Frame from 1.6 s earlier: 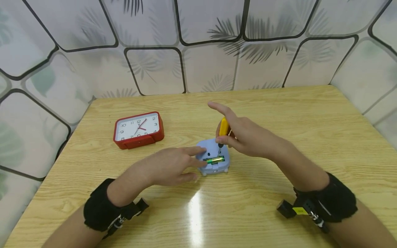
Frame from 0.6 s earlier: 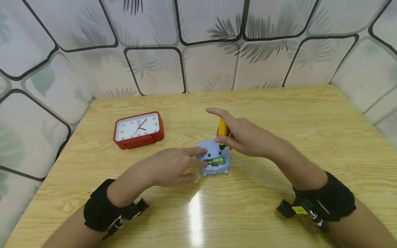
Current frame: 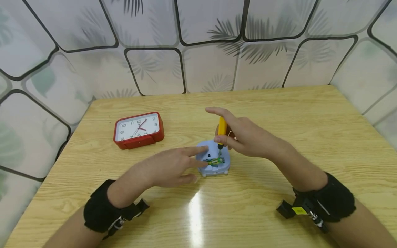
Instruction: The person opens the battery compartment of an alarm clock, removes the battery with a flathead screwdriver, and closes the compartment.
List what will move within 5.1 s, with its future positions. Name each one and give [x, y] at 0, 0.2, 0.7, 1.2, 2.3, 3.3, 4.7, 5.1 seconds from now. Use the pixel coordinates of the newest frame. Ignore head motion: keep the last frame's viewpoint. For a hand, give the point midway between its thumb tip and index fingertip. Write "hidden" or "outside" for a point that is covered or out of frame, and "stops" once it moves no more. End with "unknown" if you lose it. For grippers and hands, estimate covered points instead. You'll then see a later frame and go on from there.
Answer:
yellow-handled screwdriver: [221, 133] [221, 133] [222, 133] [234, 137] [239, 151] [256, 173] stops
right hand: [211, 126] [210, 127] [211, 125] [220, 131] [228, 145] [219, 173] [213, 163] [209, 162]

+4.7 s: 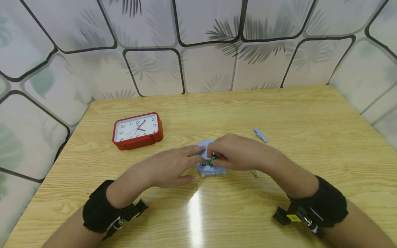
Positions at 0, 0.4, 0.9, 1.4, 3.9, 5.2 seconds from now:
light blue alarm clock: [212, 158] [210, 160] [210, 160] [210, 160] [212, 160] [206, 166]
green battery: [212, 161] [209, 161] [209, 161] [210, 161] [215, 148] [240, 128]
right hand: [211, 163] [208, 162] [209, 163] [210, 164] [216, 149] [239, 127]

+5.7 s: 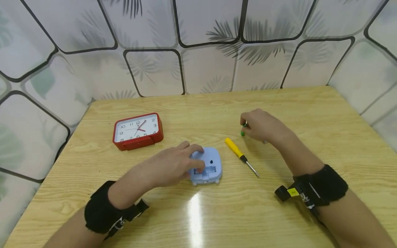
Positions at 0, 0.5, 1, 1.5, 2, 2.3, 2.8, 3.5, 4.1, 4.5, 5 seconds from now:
light blue battery cover: hidden [265, 142] [265, 142] [261, 136] [257, 131] [257, 132] [257, 131] [251, 124] [230, 136] [216, 158] [207, 169]
right hand: [242, 129] [241, 129] [258, 136] [259, 133] [260, 134] [259, 135] [259, 133] [262, 128] [236, 142] [223, 156] [212, 170]

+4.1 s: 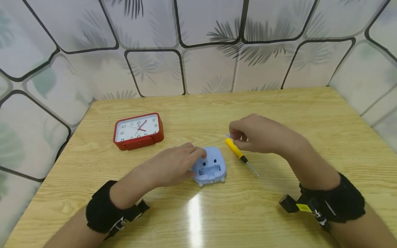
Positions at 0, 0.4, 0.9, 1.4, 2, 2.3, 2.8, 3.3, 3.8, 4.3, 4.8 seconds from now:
light blue battery cover: [231, 136] [216, 158] [207, 169] [206, 170] [206, 170] [206, 171] [206, 171] stops
right hand: [236, 142] [223, 156] [213, 170] [212, 172] [212, 171] [212, 172] [211, 173] [211, 174] [209, 170] [207, 164] [207, 164]

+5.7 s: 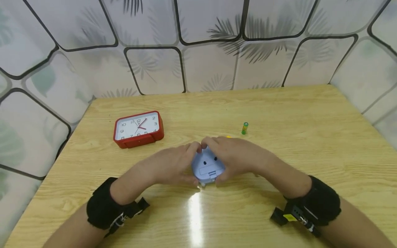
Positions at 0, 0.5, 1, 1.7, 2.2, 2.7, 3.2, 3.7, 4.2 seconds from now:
light blue alarm clock: [207, 165] [205, 143] [201, 130] [197, 129] [199, 136] [201, 138] [197, 139] [198, 143] [199, 143]
light blue battery cover: [210, 172] [207, 152] [210, 141] hidden hidden hidden hidden hidden hidden
left hand: [200, 167] [202, 144] [197, 129] [197, 128] [198, 133] [201, 138] [196, 140] [198, 142] [202, 140]
right hand: [208, 165] [208, 147] [210, 139] [203, 136] [212, 128] [215, 131] [208, 130] [203, 144] [203, 145]

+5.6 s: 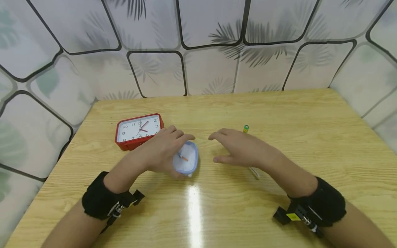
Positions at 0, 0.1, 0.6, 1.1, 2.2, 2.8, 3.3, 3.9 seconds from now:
light blue alarm clock: [185, 158] [184, 161] [178, 166] [167, 170] [139, 169] stops
yellow-handled screwdriver: [254, 173] [254, 173] [254, 173] [238, 158] [239, 159] [238, 160] [239, 159] hidden
left hand: [190, 157] [189, 160] [186, 166] [187, 170] [152, 134] [140, 127] [135, 131] [139, 132]
right hand: [211, 149] [215, 148] [230, 148] [233, 153] stops

